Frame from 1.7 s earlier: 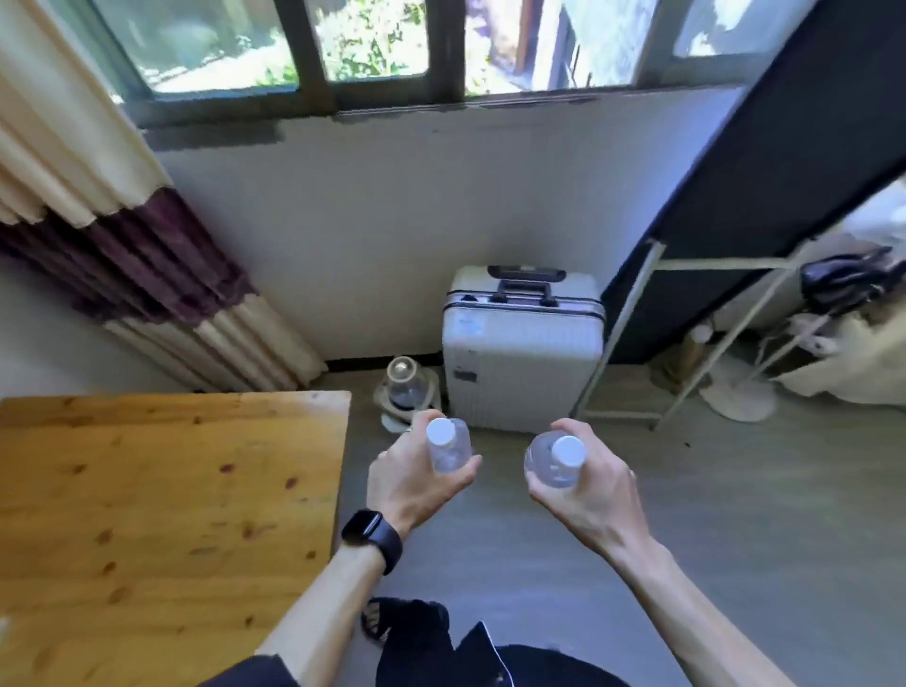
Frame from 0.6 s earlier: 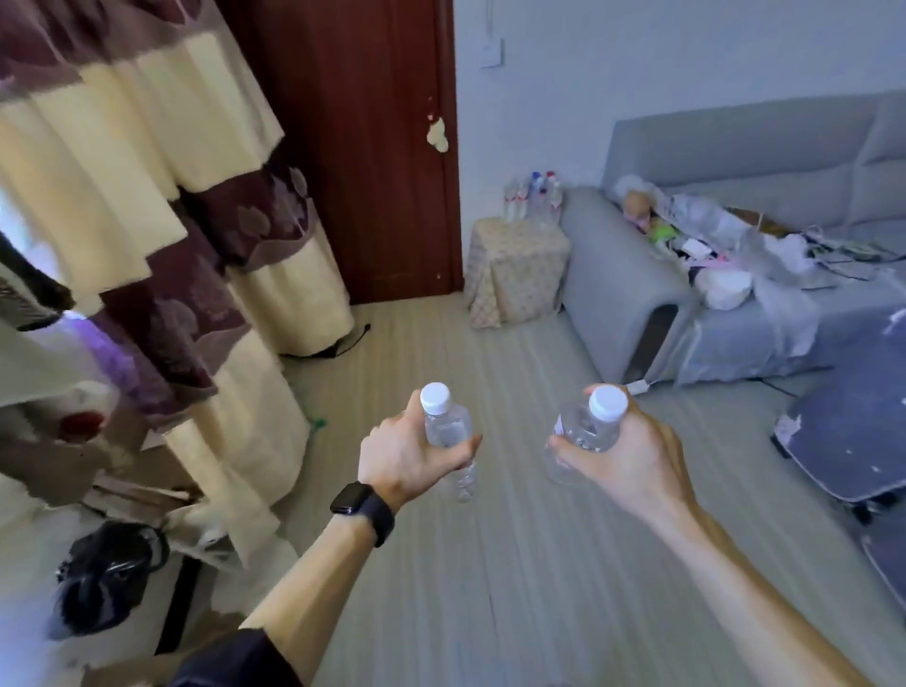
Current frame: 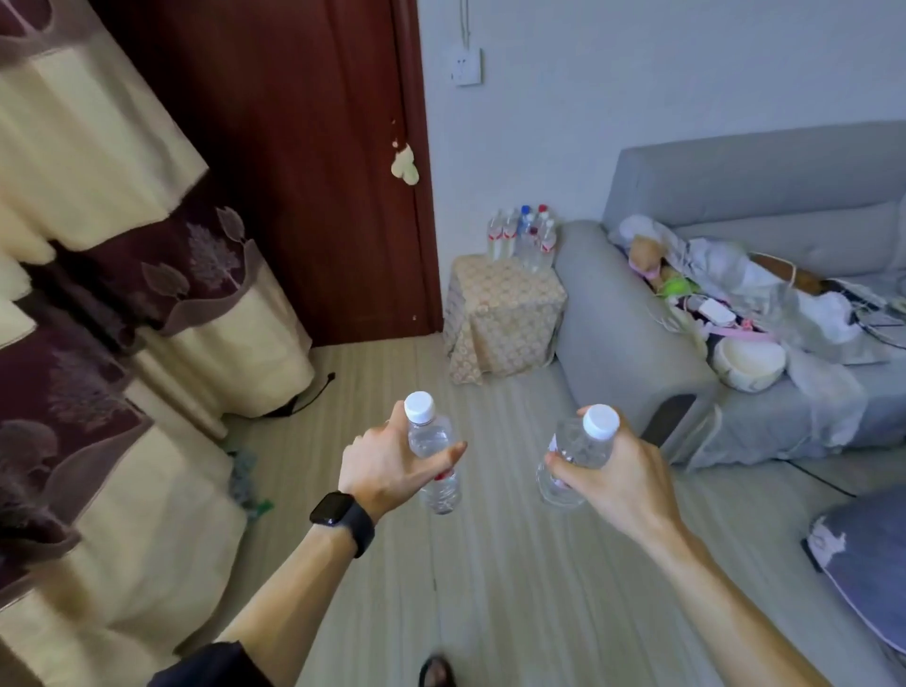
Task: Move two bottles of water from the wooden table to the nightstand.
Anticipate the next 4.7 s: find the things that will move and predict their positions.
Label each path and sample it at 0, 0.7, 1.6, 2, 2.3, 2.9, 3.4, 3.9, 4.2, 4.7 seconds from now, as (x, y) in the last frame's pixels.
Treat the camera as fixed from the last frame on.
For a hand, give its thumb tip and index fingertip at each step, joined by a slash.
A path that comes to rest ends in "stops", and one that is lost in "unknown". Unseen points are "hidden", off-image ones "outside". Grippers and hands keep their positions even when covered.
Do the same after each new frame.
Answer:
small white-capped water bottle: (432, 450) (489, 250) (498, 216) (495, 234) (495, 244) (496, 238) (498, 225) (499, 221) (499, 220) (505, 205)
small white-capped water bottle: (578, 453) (555, 261) (532, 210) (522, 238) (517, 251) (516, 243) (512, 229) (511, 223) (511, 223) (512, 197)
left hand: (461, 443)/(414, 424) (506, 243)/(480, 242) (508, 214)/(497, 220) (504, 236)/(494, 238) (503, 247)/(493, 247) (501, 245)/(498, 243) (501, 230)/(498, 228) (502, 226)/(499, 222) (502, 225)/(498, 223) (495, 214)/(488, 212)
right hand: (550, 459)/(579, 436) (538, 256)/(558, 257) (527, 195)/(536, 214) (513, 236)/(522, 240) (509, 250)/(517, 253) (512, 244)/(519, 245) (511, 228)/(515, 228) (510, 221)/(516, 221) (509, 222)/(514, 221) (519, 201)/(518, 196)

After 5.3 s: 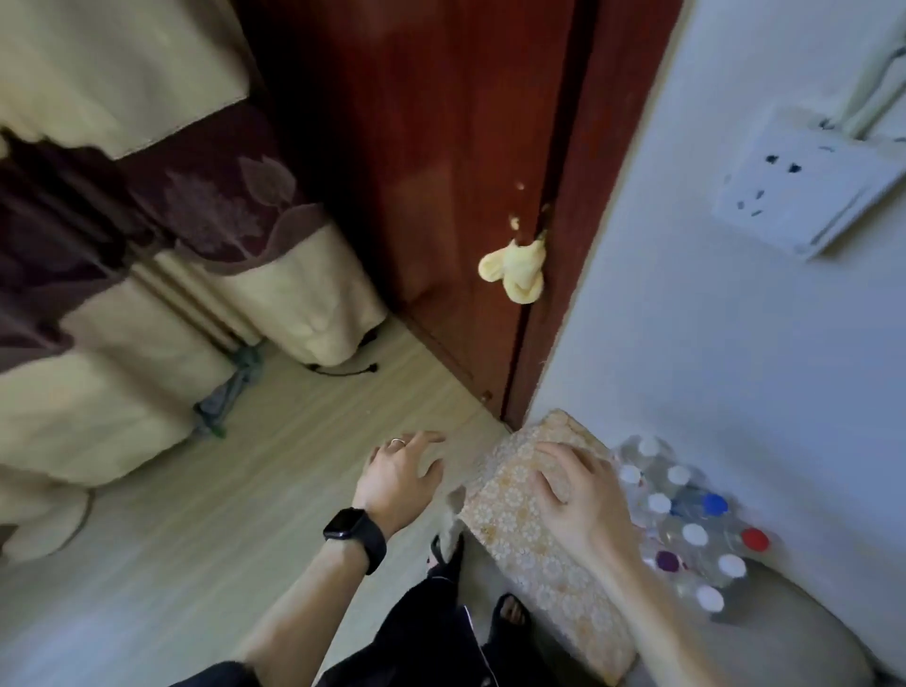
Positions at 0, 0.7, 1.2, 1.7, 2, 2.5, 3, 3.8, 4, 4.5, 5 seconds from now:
left hand: (441, 457)/(444, 434) outside unknown
right hand: (534, 475)/(534, 446) outside unknown

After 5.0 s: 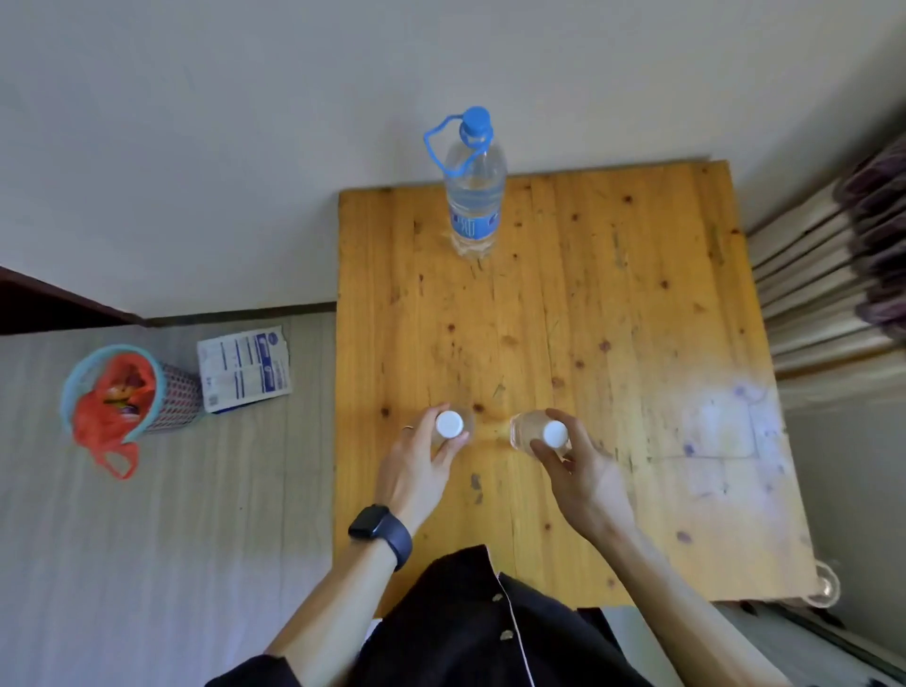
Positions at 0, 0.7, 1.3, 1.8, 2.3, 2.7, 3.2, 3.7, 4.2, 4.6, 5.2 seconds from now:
small white-capped water bottle: (449, 429) (448, 452) (452, 444) (701, 668) outside outside hidden hidden hidden hidden hidden
small white-capped water bottle: (538, 432) (534, 461) (548, 473) outside outside outside hidden hidden hidden hidden hidden
left hand: (463, 429)/(447, 407) (482, 480)/(440, 416) (490, 466)/(464, 444) outside outside unknown
right hand: (537, 443)/(546, 420) (501, 479)/(547, 426) (519, 486)/(565, 462) outside outside unknown

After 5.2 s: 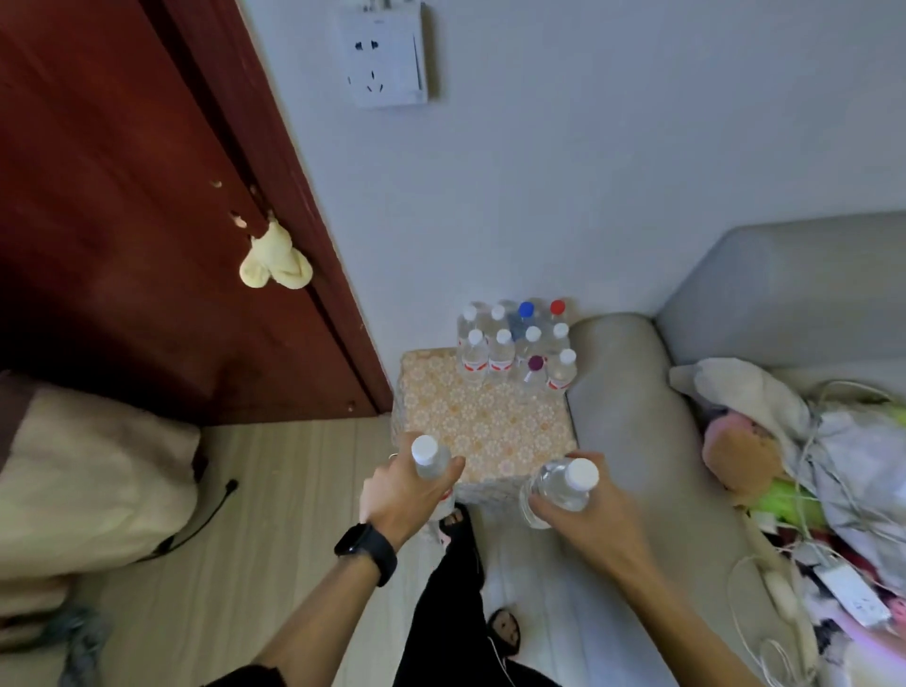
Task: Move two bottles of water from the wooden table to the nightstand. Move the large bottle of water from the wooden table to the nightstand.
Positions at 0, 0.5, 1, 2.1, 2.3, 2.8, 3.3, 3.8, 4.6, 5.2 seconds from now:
small white-capped water bottle: (433, 470) (460, 407) (465, 401) (481, 366) (481, 365) (481, 364) (481, 364) hidden hidden hidden
small white-capped water bottle: (559, 489) (517, 414) (510, 411) (505, 366) (506, 363) (509, 350) hidden hidden hidden hidden
left hand: (460, 457)/(429, 450) (486, 407)/(462, 397) (489, 407)/(465, 388) (492, 376)/(484, 363) (492, 374)/(485, 361) (474, 367)/(466, 350) (396, 372)/(382, 365) outside unknown
right hand: (534, 500)/(565, 465) (495, 419)/(518, 397) (492, 419)/(512, 402) (505, 370)/(509, 357) (505, 366)/(512, 357) (517, 362)/(522, 347) (471, 332)/(466, 327) (317, 644)/(300, 642) unknown

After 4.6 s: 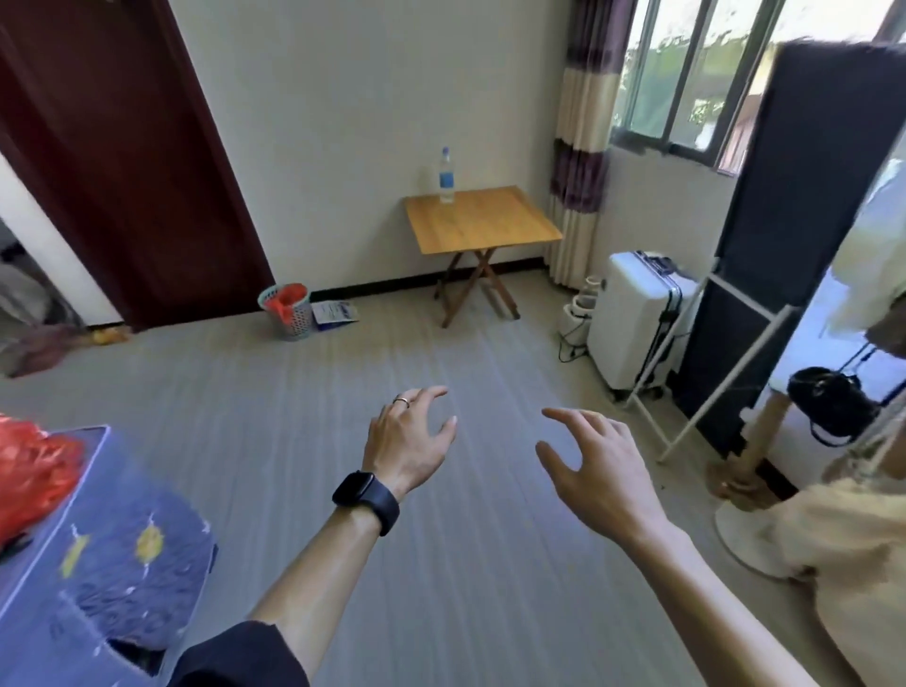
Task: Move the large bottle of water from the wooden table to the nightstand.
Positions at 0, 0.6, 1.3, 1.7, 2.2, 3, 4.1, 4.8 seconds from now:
large water bottle with blue cap and handle: (446, 177) (446, 177) (446, 177) (446, 177) (446, 177) (446, 177) (444, 174) (428, 199)
left hand: (452, 417)/(443, 390) (404, 186)/(394, 172) (376, 155)/(372, 146) (379, 162)/(375, 156) (381, 158)/(380, 154) (437, 143)/(435, 139) (447, 158)/(447, 153) (423, 176)/(434, 178)
right hand: (538, 442)/(545, 405) (472, 183)/(476, 165) (427, 154)/(433, 146) (427, 161)/(431, 156) (418, 160)/(425, 156) (439, 159)/(452, 161) (437, 174)/(452, 172) (415, 193)/(423, 194)

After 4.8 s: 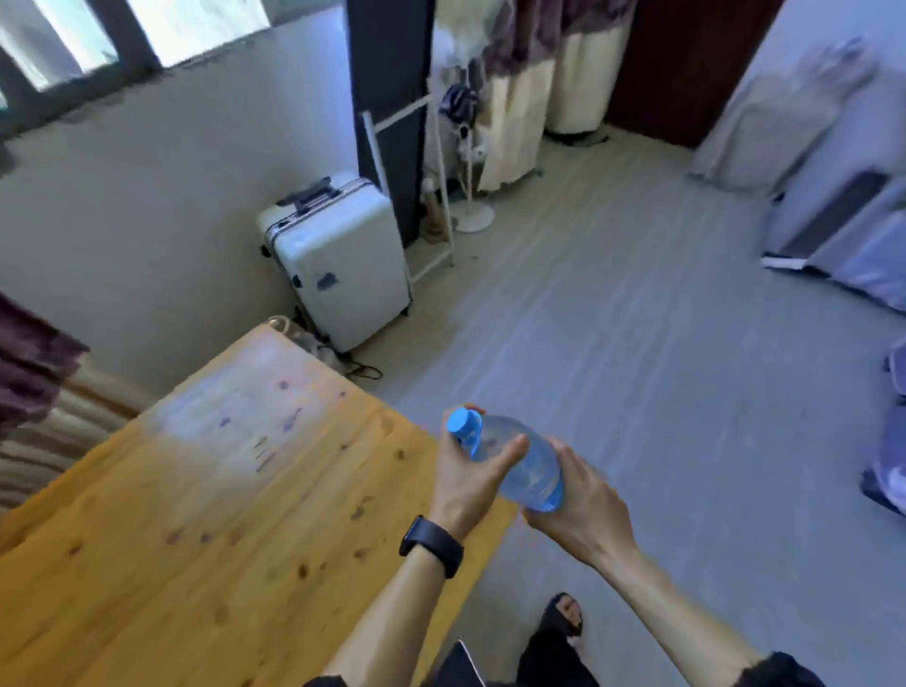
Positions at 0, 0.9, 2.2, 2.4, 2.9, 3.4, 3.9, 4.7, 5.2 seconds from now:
large water bottle with blue cap and handle: (507, 459) (822, 160) (844, 10) outside (850, 14) (836, 26) (835, 12) (804, 34) (802, 43)
left hand: (525, 442)/(488, 419) (882, 118)/(850, 96) outside outside outside outside outside (821, 23)/(811, 15) (817, 35)/(808, 23)
right hand: (525, 508)/(538, 442) (818, 188)/(852, 159) (838, 26)/(859, 12) (833, 13)/outside (847, 20)/(861, 12) (838, 27)/(837, 30) outside/(848, 2) (834, 40)/(842, 39) (832, 45)/(840, 44)

